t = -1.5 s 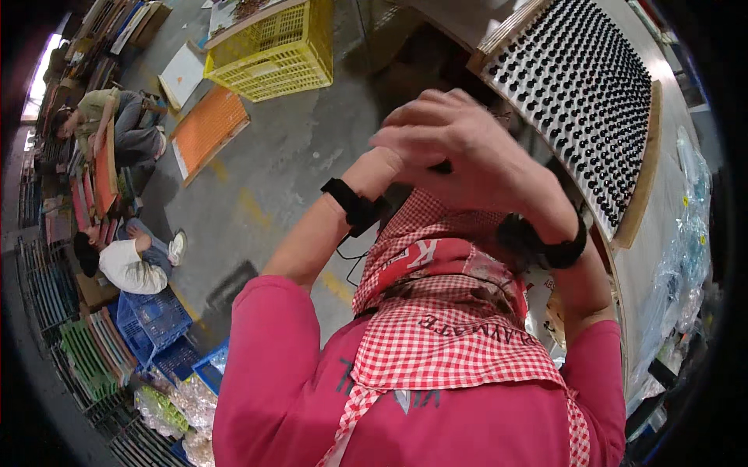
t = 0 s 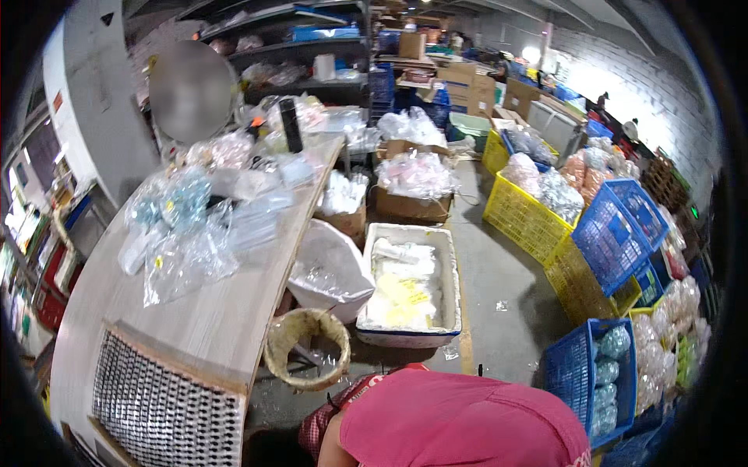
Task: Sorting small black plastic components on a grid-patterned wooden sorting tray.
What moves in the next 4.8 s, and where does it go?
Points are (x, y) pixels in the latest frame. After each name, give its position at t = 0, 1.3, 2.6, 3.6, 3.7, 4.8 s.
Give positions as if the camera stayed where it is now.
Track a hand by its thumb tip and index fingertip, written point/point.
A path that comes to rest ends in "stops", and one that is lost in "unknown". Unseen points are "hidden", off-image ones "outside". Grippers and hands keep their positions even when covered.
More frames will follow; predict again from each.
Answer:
left hand: (263, 298)/(262, 287) (238, 336)/(235, 328) outside outside outside (171, 436)/(165, 431)
right hand: (268, 423)/(262, 418) outside (175, 364)/(174, 361) (177, 359)/(168, 361) (178, 358)/(168, 361) (185, 384)/(178, 386)

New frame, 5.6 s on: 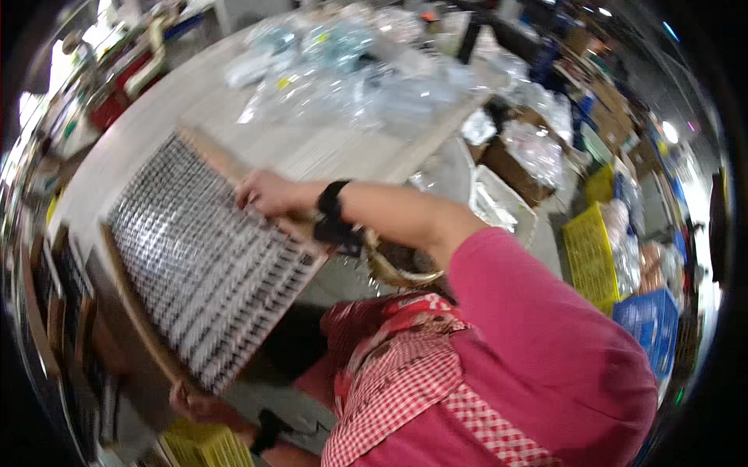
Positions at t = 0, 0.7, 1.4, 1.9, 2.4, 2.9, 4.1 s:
wooden sorting tray with black components: (201, 251) (189, 281) (191, 272) stops
left hand: (184, 389)/(180, 374) (186, 405)/(178, 392) (189, 404)/(181, 391) (191, 404)/(182, 391) (190, 404)/(181, 390) (239, 401)/(226, 394) (273, 381)/(265, 367)
right hand: (250, 214)/(237, 214) (289, 258)/(262, 260) (321, 253)/(300, 251) (308, 231)/(285, 230) (295, 227)/(279, 224) (305, 232)/(282, 229) (342, 276)/(305, 262)

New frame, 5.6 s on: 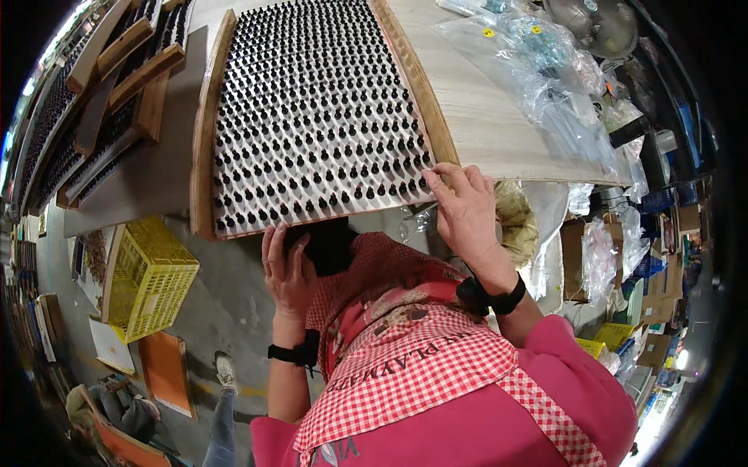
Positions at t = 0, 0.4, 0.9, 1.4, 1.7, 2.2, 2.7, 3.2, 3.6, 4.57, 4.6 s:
left hand: (297, 253)/(303, 238) (297, 254)/(304, 240) (297, 256)/(306, 238) (298, 256)/(308, 238) (300, 257)/(309, 240) (302, 255)/(312, 244) (304, 253)/(313, 247) (306, 254)/(315, 248) (308, 250)/(314, 246) (316, 254)/(308, 235) (317, 253)/(307, 235)
right hand: (446, 204)/(431, 174) (448, 200)/(434, 171) (434, 206)/(415, 176) (407, 208)/(386, 183) (399, 205)/(379, 181) (373, 207)/(349, 185) (349, 210)/(325, 191) (317, 215)/(295, 197) (294, 219)/(272, 196) (245, 234)/(222, 212) (244, 234)/(222, 212)

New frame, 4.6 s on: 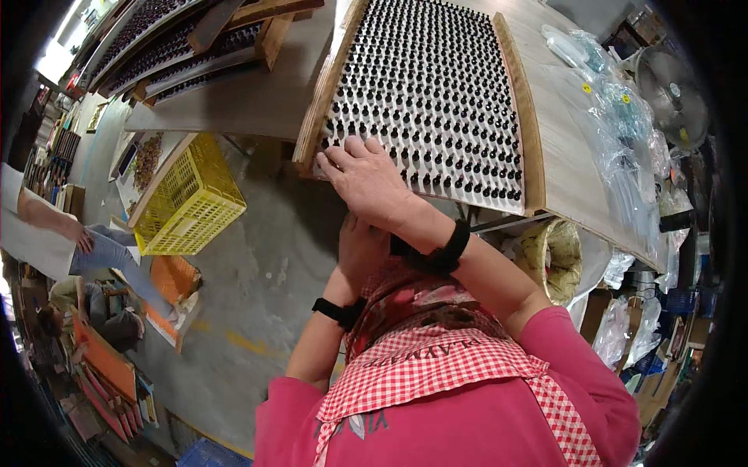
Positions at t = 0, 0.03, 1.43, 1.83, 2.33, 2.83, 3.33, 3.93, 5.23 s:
left hand: (390, 228)/(390, 208) (391, 228)/(388, 207) (383, 223)/(389, 215) (384, 222)/(391, 222) (382, 223)/(391, 222) (381, 224)/(390, 222) (382, 225)/(392, 223) (376, 224)/(388, 222) (374, 223)/(387, 222)
right hand: (339, 182)/(324, 154) (339, 182)/(324, 155) (368, 172)/(355, 144) (409, 173)/(396, 148) (412, 178)/(397, 154) (410, 179)/(395, 155) (430, 174)/(415, 142) (487, 204)/(477, 167) (503, 138)/(491, 108)

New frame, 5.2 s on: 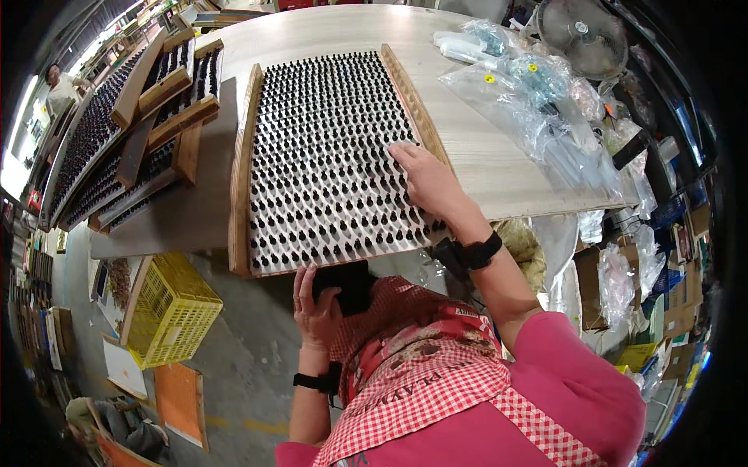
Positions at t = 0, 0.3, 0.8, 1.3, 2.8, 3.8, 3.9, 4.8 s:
right hand: (413, 174)/(392, 151) (411, 170)/(390, 148) (410, 157)/(388, 137) (402, 132)/(388, 123) (404, 120)/(381, 113) (405, 103)/(377, 104) stops

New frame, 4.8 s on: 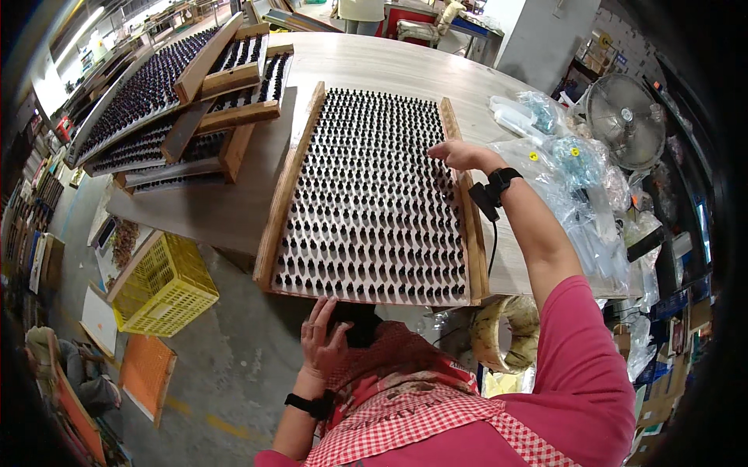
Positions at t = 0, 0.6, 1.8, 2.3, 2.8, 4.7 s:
left hand: (339, 328)/(347, 327) (362, 325)/(363, 313) (360, 328)/(361, 316) (366, 320)/(367, 307) (340, 322)/(341, 302) (416, 308)/(428, 294)
right hand: (454, 163)/(427, 154) (449, 161)/(423, 153) (442, 159)/(427, 155) (448, 162)/(433, 157) (395, 156)/(388, 157) (419, 172)/(418, 168)

